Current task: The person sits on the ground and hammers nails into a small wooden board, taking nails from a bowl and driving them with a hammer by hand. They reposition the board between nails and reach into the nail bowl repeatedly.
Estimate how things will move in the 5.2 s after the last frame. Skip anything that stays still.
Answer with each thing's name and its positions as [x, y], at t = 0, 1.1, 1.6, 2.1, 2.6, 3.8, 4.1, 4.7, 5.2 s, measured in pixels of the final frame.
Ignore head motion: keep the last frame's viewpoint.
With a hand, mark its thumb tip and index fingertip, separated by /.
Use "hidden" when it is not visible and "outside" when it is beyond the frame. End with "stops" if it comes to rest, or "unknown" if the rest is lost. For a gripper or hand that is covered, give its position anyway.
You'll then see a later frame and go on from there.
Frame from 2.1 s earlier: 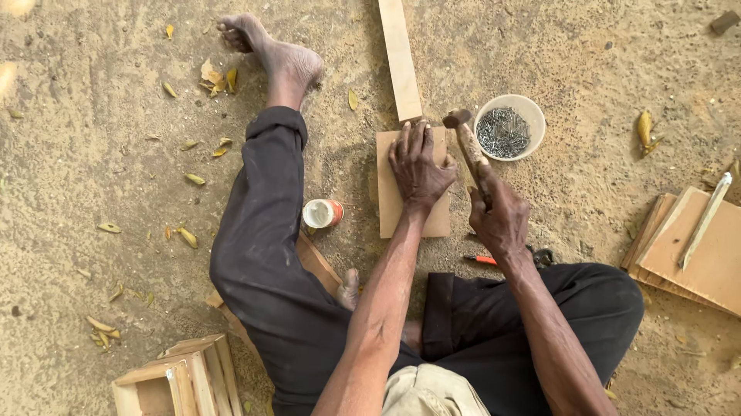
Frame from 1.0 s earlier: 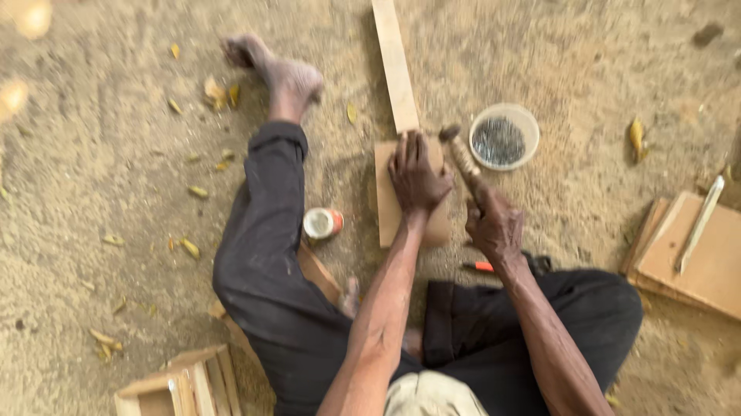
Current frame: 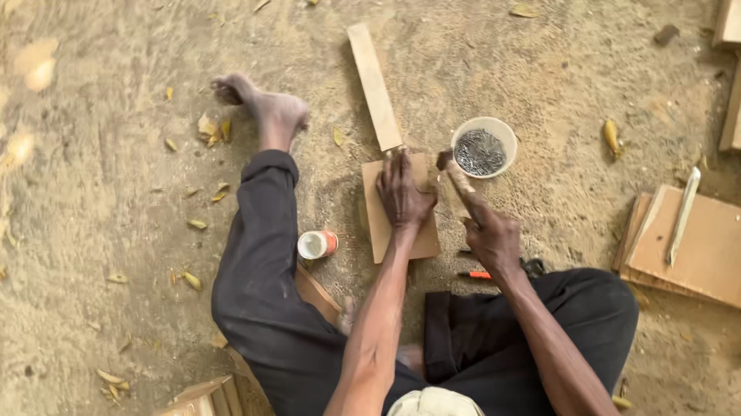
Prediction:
hammer with wooden handle: [460, 183] [526, 190] [527, 189] [525, 190] [526, 190] [525, 190] [547, 188] [455, 184] [481, 184]
left hand: [436, 181]/[402, 151] [473, 143]/[473, 151] [460, 158]/[475, 153] [472, 147]/[479, 151] [420, 187]/[419, 185] [421, 195]/[420, 189] [424, 197]/[423, 192] stops
right hand: [468, 220]/[471, 194] [515, 208]/[526, 195] [512, 206]/[524, 195] [511, 211]/[525, 195] [510, 211]/[525, 192] [506, 217]/[526, 203] [517, 218]/[531, 215] [440, 219]/[447, 206] [464, 220]/[475, 214]

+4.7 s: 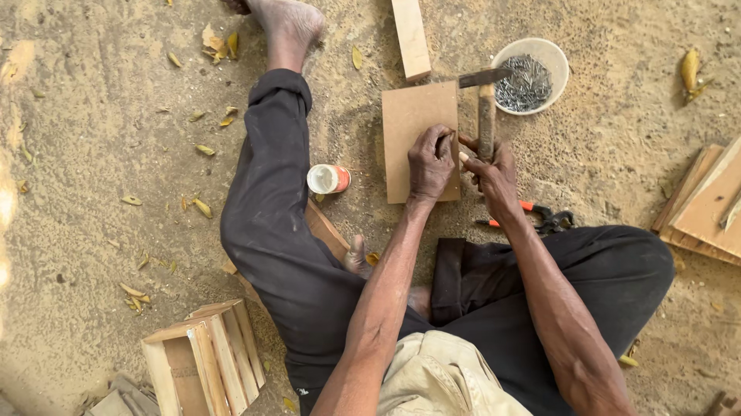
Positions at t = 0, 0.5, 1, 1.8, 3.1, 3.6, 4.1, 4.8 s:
hammer with wooden handle: [486, 119] [517, 120] [525, 161] [502, 160] [491, 155] [495, 154] [479, 151] [493, 156]
left hand: [448, 136]/[445, 128] [451, 136]/[447, 129] [452, 137]/[450, 131] [449, 138]/[448, 130] [460, 153]/[444, 129] [463, 168]/[443, 127] stops
right hand: [464, 157]/[473, 144] [491, 160]/[504, 154] [507, 199]/[547, 163] [489, 201]/[520, 162] [499, 197]/[505, 170] [492, 191]/[502, 169] [494, 195]/[494, 169] [492, 192]/[496, 169]

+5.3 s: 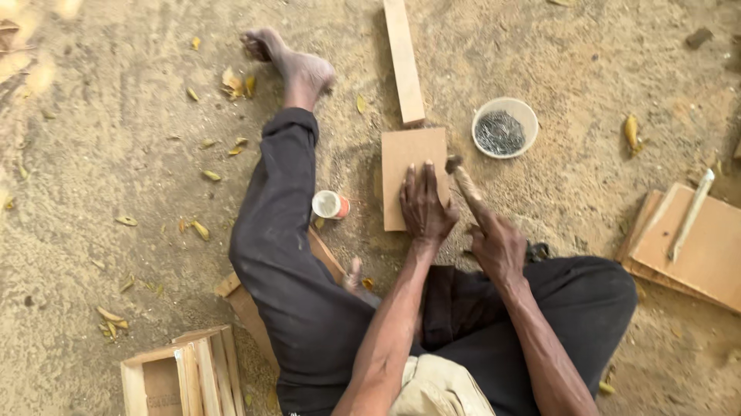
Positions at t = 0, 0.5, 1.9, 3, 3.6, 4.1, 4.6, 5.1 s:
hammer with wooden handle: [467, 188] [462, 196] [491, 195] [497, 195] [489, 180] [492, 188] stops
small rectangular wooden board: [416, 179] [416, 181] [416, 180] [432, 188] [416, 183] stops
left hand: [447, 200]/[427, 163] [450, 202]/[428, 164] [451, 187]/[426, 157] [415, 181]/[383, 157] [400, 192]/[376, 174] [496, 123]/[498, 125] [491, 125]/[490, 134] [467, 131]/[471, 131]
right hand: [476, 226]/[477, 201] [475, 228]/[473, 203] [483, 218]/[508, 191] [466, 205]/[476, 184] [462, 198]/[472, 176] [486, 224]/[491, 216] [487, 223]/[484, 202] [482, 222]/[483, 215]

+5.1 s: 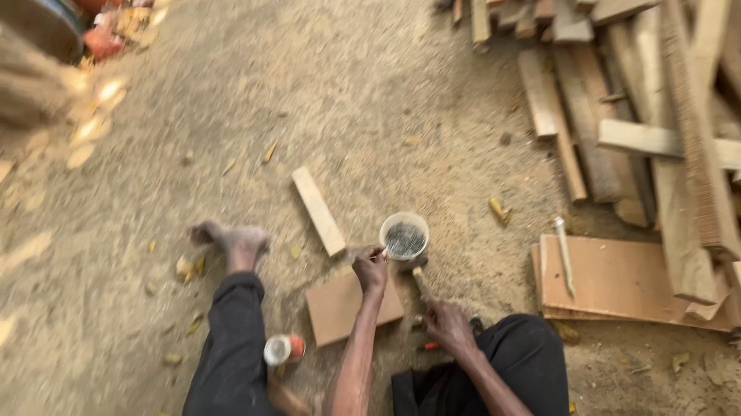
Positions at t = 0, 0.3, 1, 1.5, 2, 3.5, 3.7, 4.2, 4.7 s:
small metal nail: hidden hidden [367, 296] [381, 275] [387, 277] [388, 273] [388, 274] hidden hidden
left hand: [385, 245]/[388, 245] [350, 281]/[350, 279] [365, 293]/[363, 288] [382, 277]/[379, 272] [385, 278]/[382, 274] [388, 273]/[375, 263] [386, 272]/[374, 264] [385, 272]/[373, 262] [393, 276]/[378, 262]
right hand: [428, 317]/[427, 310] [430, 317]/[430, 309] [420, 306]/[419, 295] [403, 288]/[404, 261] [409, 294]/[403, 265] [437, 318]/[442, 287] [426, 313]/[427, 283] stops

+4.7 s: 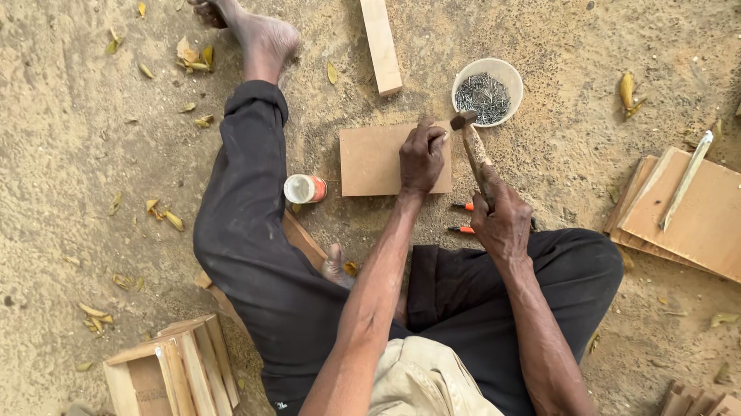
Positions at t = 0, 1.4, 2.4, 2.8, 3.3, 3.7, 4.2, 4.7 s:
hammer with wooden handle: [476, 151] [464, 152] [461, 155] [478, 152] [467, 150] [475, 154] [468, 150] [460, 155]
left hand: [447, 136]/[435, 115] [454, 153]/[445, 121] [459, 159]/[428, 124] [450, 161]/[427, 125] [450, 158]/[427, 123] stops
right hand: [479, 194]/[488, 163] [478, 192]/[476, 166] [474, 193]/[473, 164] [480, 189]/[483, 166] [475, 192]/[476, 165] [475, 191]/[478, 166] [475, 192]/[478, 168] [472, 192]/[472, 170]

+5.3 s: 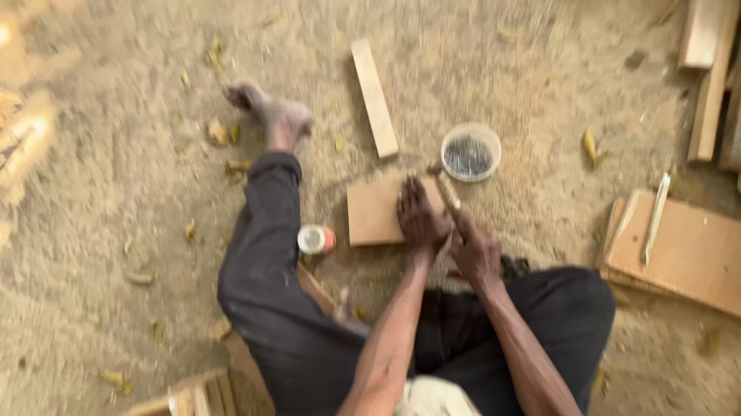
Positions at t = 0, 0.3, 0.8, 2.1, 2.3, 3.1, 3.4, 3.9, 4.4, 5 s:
hammer with wooden handle: [449, 195] [493, 196] [533, 212] [522, 214] stops
left hand: [451, 204]/[421, 177] [448, 202]/[421, 177] [462, 155]/[468, 157] [420, 214]/[426, 214] [422, 213]/[426, 213] [421, 217]/[416, 214] [423, 215]/[418, 214] [422, 215]/[418, 213] [422, 217]/[418, 215] [436, 219]/[435, 215]
right hand: [458, 231]/[454, 205] [494, 230]/[501, 205] [514, 228]/[529, 216] [491, 232]/[508, 219] [492, 234]/[504, 218] [450, 207]/[457, 207] [463, 203]/[463, 205] [466, 193]/[466, 200] [498, 179]/[495, 182] [458, 231]/[461, 208]

